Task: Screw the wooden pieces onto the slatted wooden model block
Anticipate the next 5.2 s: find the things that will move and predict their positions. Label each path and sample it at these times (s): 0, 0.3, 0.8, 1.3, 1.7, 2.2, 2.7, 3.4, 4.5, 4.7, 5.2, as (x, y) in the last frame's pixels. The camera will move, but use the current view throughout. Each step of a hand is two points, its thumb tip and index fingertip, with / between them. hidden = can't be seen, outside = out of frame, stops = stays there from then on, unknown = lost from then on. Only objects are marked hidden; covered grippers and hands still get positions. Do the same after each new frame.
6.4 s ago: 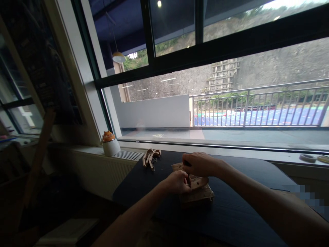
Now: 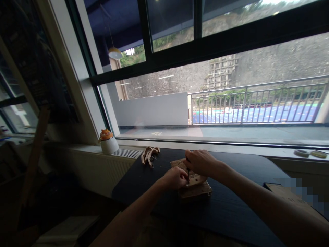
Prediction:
left hand: (187, 182)/(189, 183) (187, 182)/(190, 184) (188, 182)/(190, 184) (188, 183)/(189, 184) (188, 182)/(189, 184) (187, 183)/(189, 184) (182, 170)/(183, 169) (184, 184)/(174, 169) stops
right hand: (185, 160)/(188, 159) (188, 162)/(186, 162) (186, 165)/(183, 162) (185, 164)/(186, 162) (182, 165)/(185, 164) (186, 167)/(184, 164) (187, 163)/(182, 153) (186, 162)/(182, 152) (189, 160)/(184, 154) stops

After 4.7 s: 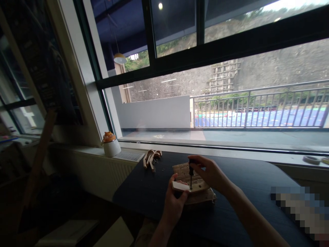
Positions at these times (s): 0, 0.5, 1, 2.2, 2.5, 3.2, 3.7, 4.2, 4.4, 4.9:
left hand: (187, 190)/(177, 175) (187, 189)/(178, 175) (187, 190)/(178, 175) (187, 190)/(178, 176) (187, 190)/(178, 176) (188, 193)/(184, 185) stops

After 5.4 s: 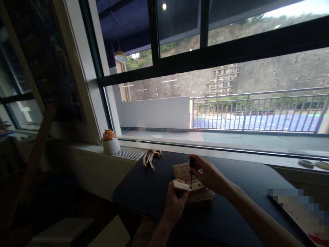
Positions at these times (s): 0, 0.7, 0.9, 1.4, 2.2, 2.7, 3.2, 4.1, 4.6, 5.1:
right hand: (193, 169)/(188, 158) (190, 164)/(186, 158) (190, 164)/(186, 159) (188, 163)/(187, 158) (190, 162)/(183, 158) (186, 163)/(184, 159) (190, 163)/(186, 157) (190, 163)/(186, 160) (190, 164)/(184, 156) (188, 168)/(182, 158)

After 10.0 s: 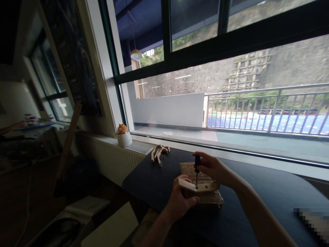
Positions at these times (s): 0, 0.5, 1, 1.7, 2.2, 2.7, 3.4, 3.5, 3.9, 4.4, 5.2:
small black-handled screwdriver: (197, 169) (196, 154) (198, 151) stops
left hand: (196, 200)/(191, 182) (197, 184)/(192, 163) (192, 151)/(194, 149) (197, 164)/(197, 162) (194, 165)/(196, 159) (195, 165)/(196, 160) (195, 164)/(196, 162) stops
right hand: (197, 168)/(191, 155) (197, 153)/(191, 144) (198, 148)/(194, 143) (199, 146)/(195, 142) (199, 147)/(194, 142) (199, 145)/(194, 142) (198, 146)/(194, 142) (197, 146)/(193, 142) (195, 147)/(191, 143) (196, 146)/(192, 142) (198, 146)/(194, 142)

